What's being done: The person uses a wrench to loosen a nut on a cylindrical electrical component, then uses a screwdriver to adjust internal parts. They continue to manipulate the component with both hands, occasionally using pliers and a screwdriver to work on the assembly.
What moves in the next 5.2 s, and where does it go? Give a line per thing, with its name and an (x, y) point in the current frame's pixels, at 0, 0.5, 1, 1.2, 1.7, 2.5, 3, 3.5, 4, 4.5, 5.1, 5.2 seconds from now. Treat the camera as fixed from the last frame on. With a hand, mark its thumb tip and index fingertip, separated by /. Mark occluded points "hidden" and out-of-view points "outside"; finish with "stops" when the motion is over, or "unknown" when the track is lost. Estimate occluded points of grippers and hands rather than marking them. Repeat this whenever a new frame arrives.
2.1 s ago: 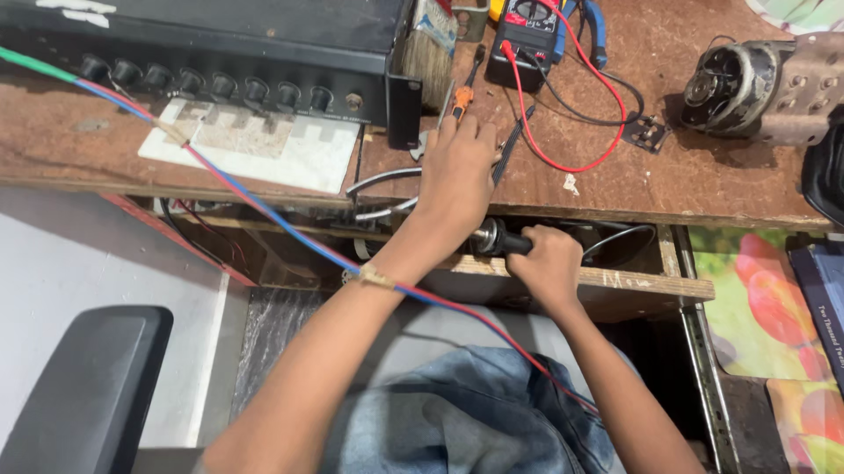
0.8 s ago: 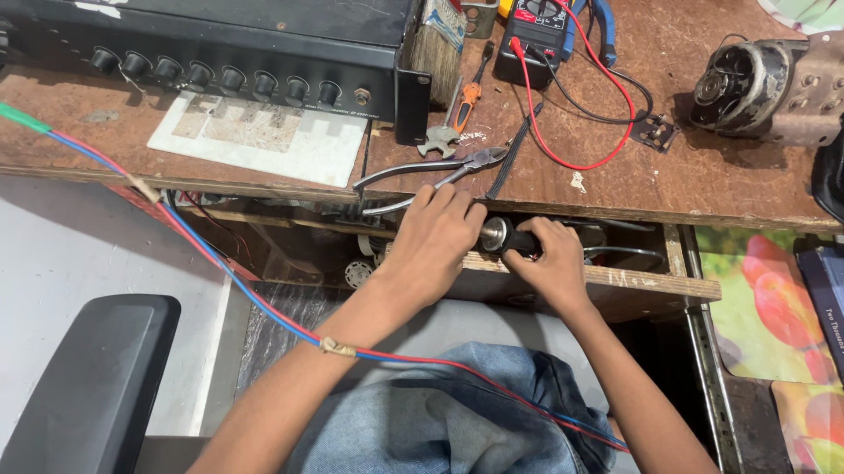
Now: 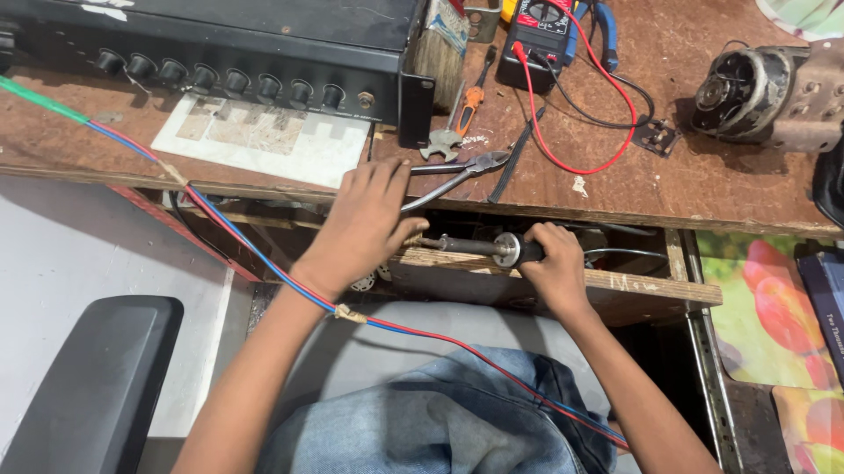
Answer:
soldering iron with black handle: (506, 249) (514, 263) (514, 261) (513, 261) (514, 267) (505, 256) (510, 252) (515, 256) (514, 249) (515, 248) (518, 241) (518, 240)
metal cutting pliers: (456, 172) (456, 174) (444, 153) (475, 157) (609, 141) (610, 155) stops
flat multi-wrench with screwdriver shaft: (442, 141) (442, 141) (442, 141) (442, 141) (442, 141) (442, 141) (442, 141) (449, 127) (443, 136) (449, 127) (439, 208) (443, 205)
left hand: (424, 224)/(404, 165) (394, 199)/(404, 161) (386, 212)/(391, 183) (406, 206)/(415, 165) (555, 165)/(550, 131) (478, 241)/(450, 213) (476, 264)/(463, 246) (439, 177)/(450, 144) (431, 190)/(457, 163) (423, 149)/(430, 126) (419, 188)/(411, 178) (424, 185)/(416, 175)
right hand: (526, 258)/(533, 241) (523, 244)/(538, 246) (522, 253)/(536, 246) (520, 256)/(534, 247) (503, 263)/(515, 236) (522, 260)/(524, 246) (511, 256)/(529, 249) (512, 266)/(530, 251) (510, 262)/(517, 252) (514, 264)/(521, 251) (517, 257)/(517, 244) (519, 256)/(519, 247)

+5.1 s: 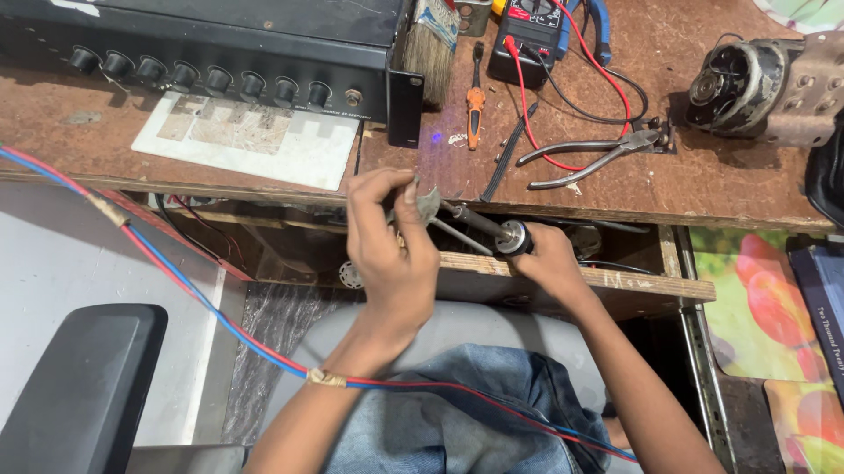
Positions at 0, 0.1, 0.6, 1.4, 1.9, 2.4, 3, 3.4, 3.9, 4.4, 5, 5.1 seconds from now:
flat multi-wrench with screwdriver shaft: (429, 211) (433, 207) (446, 213) (439, 214) (440, 210) (442, 210) (442, 211) (443, 209) (440, 209) stops
left hand: (410, 186)/(402, 176) (415, 183)/(407, 173) (424, 200)/(416, 192) (415, 201)/(406, 194) (419, 197)/(410, 189) (422, 199)/(414, 191) (420, 200)/(412, 191) (422, 196)/(414, 187) (417, 196)/(408, 188) stops

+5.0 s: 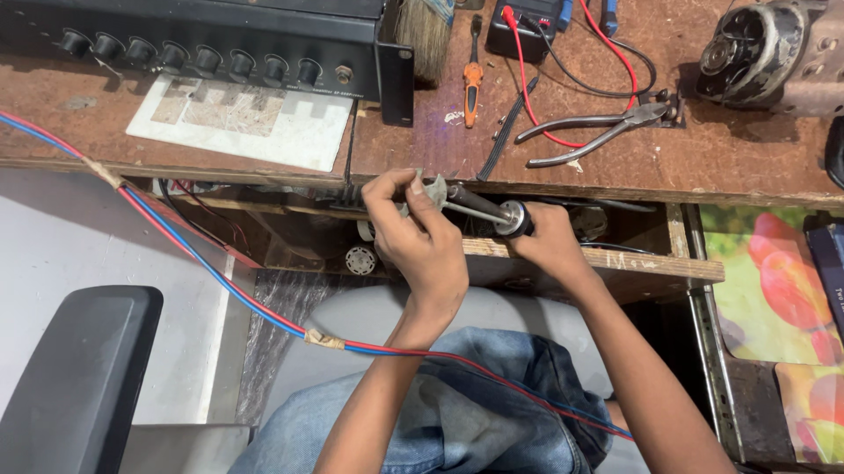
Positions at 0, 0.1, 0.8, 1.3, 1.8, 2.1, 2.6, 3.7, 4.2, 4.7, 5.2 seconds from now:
soldering iron with black handle: (510, 217) (510, 218) (510, 217) (510, 217) (514, 219) (515, 217) (528, 217) (529, 218) (529, 224) stops
flat multi-wrench with screwdriver shaft: (437, 195) (435, 192) (439, 191) (442, 191) (471, 180) (468, 202) (484, 198) (489, 190) (481, 186) (486, 196) (480, 193)
left hand: (416, 185)/(407, 175) (414, 181)/(404, 175) (423, 181)/(414, 172) (424, 182)/(415, 172) (468, 178)/(472, 164) (442, 197)/(468, 192) (440, 204)/(469, 199) (455, 193)/(487, 175) (441, 190)/(474, 174) (450, 190)/(487, 183) (446, 186)/(483, 182)
right hand: (507, 232)/(512, 224) (510, 233)/(514, 226) (508, 231)/(515, 224) (510, 233)/(514, 225) (511, 235)/(520, 228) (512, 231)/(523, 227) (522, 229)/(529, 223) (526, 231)/(534, 223) (526, 235)/(532, 225) stops

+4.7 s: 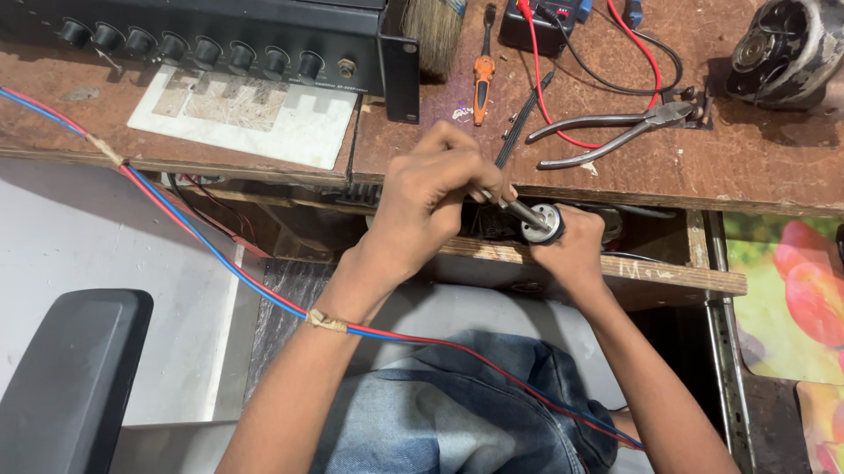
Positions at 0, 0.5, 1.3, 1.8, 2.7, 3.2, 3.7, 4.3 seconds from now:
flat multi-wrench with screwdriver shaft: (494, 196) (488, 193) (485, 194) (515, 207) (513, 234) (509, 201) (488, 202) (501, 204)
left hand: (457, 188)/(496, 183) (454, 184)/(492, 182) (444, 192)/(482, 177) (481, 202)/(498, 203) (492, 254)/(521, 238) (470, 200)/(503, 186) (452, 202)/(484, 191) (453, 205)/(484, 202)
right hand: (536, 232)/(544, 227) (535, 236)/(544, 230) (533, 240)/(534, 227) (533, 235)/(543, 227) (516, 238)/(532, 226) (531, 223)/(544, 224) stops

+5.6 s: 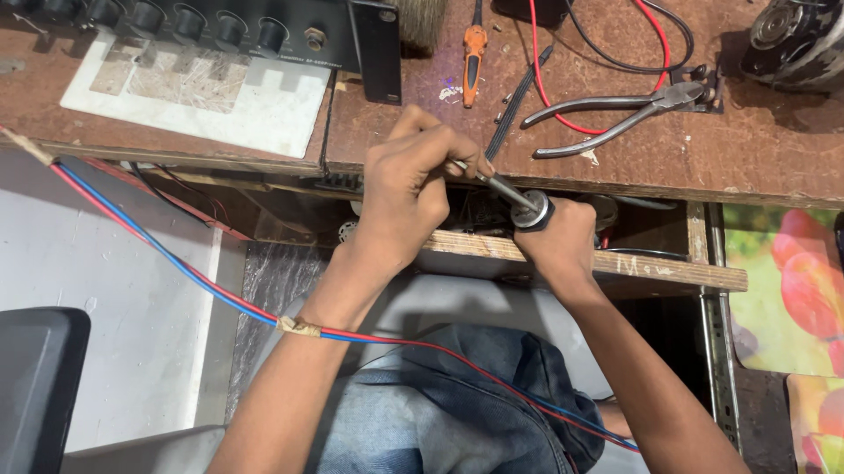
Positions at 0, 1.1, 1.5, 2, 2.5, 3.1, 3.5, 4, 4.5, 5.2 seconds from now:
flat multi-wrench with screwdriver shaft: (476, 174) (490, 156) (483, 160) (461, 142) (491, 177) (516, 202) (508, 191) (492, 189) (463, 159) (460, 171)
left hand: (435, 166)/(475, 161) (459, 157)/(491, 138) (456, 142)/(469, 119) (444, 132)/(442, 117) (446, 159)/(506, 100) (469, 203)/(506, 190) (480, 182)/(513, 154) (439, 205)/(471, 139) (413, 196)/(474, 158) (444, 178)/(448, 156)

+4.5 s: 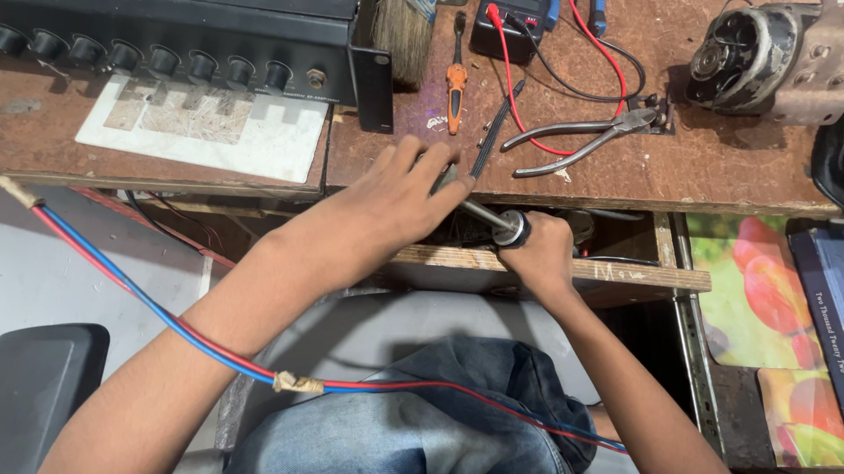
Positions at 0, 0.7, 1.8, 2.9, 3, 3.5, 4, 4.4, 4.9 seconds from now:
flat multi-wrench with screwdriver shaft: (450, 182) (447, 193) (448, 181) (433, 174) (435, 177) (428, 169) (438, 166) (435, 174) (434, 172)
left hand: (404, 217)/(460, 180) (432, 200)/(435, 179) (415, 190)/(446, 127) (442, 194)/(422, 132) (437, 220)/(426, 135) (458, 178)/(409, 169) (455, 166)/(432, 184) (454, 182)/(427, 138) (448, 196)/(428, 132)

